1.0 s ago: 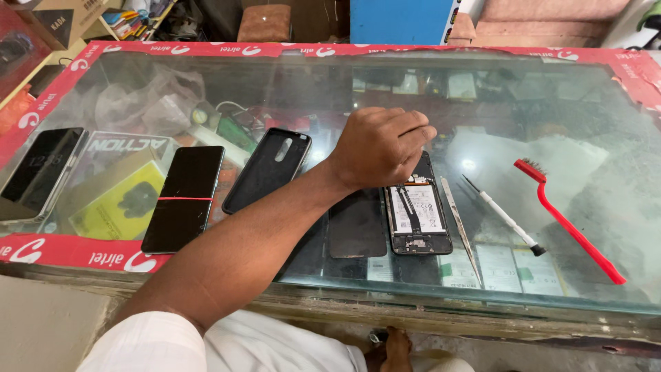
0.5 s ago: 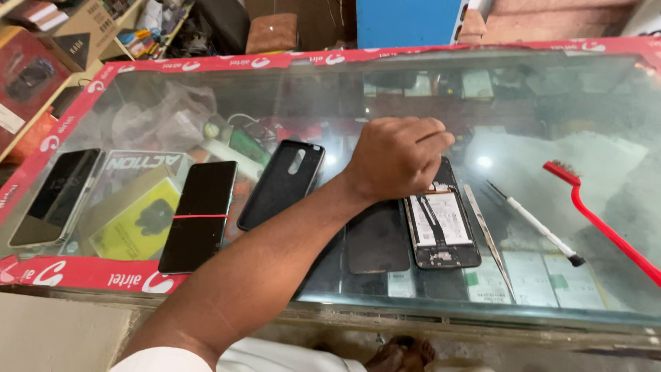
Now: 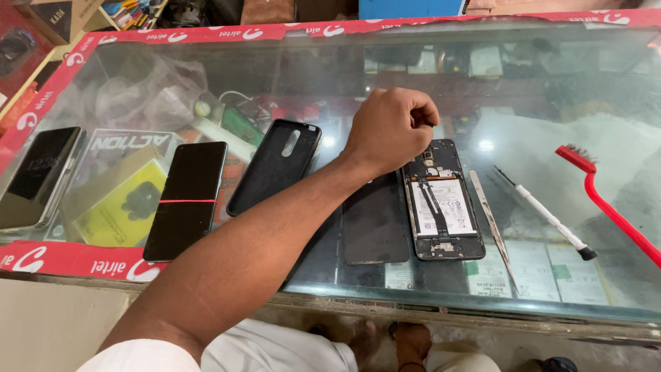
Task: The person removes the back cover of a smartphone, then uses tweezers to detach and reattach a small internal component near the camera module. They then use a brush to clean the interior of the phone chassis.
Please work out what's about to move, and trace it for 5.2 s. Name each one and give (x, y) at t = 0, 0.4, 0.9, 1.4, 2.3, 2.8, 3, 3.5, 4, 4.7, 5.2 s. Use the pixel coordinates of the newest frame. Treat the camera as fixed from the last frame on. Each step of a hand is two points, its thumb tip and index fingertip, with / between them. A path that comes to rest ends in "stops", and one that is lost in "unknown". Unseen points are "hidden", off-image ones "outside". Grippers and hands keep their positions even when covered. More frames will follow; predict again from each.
opened smartphone with exposed battery: (441, 199) (441, 199) (441, 199) (441, 199) (441, 199) (441, 199) (446, 209) (462, 214) (474, 217) (436, 269) (444, 268)
white toothbrush with blue bristles: hidden hidden outside (556, 261) (593, 236) (478, 258) (472, 259) (515, 222) (596, 273) (546, 278) (449, 260)
small phone component with flex cable: hidden hidden hidden (406, 143) (424, 136) (411, 153) (412, 152) (410, 156) (405, 152) stops
left hand: (423, 125)/(432, 126) (421, 135)/(431, 133) (416, 135)/(424, 129) (406, 144)/(414, 138) (421, 127)/(436, 116) (414, 135)/(414, 135) (416, 132)/(416, 130) (413, 141)/(412, 136) (373, 136)/(397, 107) (382, 197)/(464, 188) (386, 197)/(464, 183)

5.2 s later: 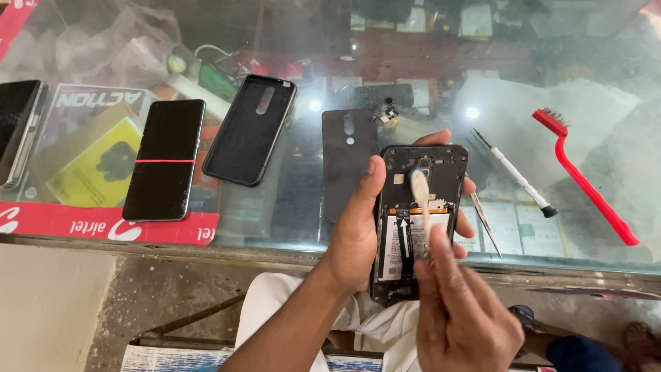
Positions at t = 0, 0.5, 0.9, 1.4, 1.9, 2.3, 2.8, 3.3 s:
opened smartphone with exposed battery: (416, 222) (423, 225) (424, 231) (425, 234) (421, 231) (418, 235) stops
white toothbrush with blue bristles: (426, 219) (458, 203) (437, 216) (442, 205) (465, 216) (409, 242) (449, 225) (470, 199)
left hand: (366, 158)/(443, 145) (368, 157)/(443, 151) (374, 165)/(453, 154) (374, 164)/(453, 162) (363, 162)/(446, 158) (365, 164)/(445, 162) (375, 162)/(456, 163) (374, 164)/(456, 167)
right hand: (429, 261)/(447, 224) (439, 253)/(454, 209) (435, 255)/(451, 217) (439, 263)/(452, 229) (449, 270)/(463, 235) (439, 269)/(440, 227) (491, 260)/(472, 223) (511, 247)/(494, 209)

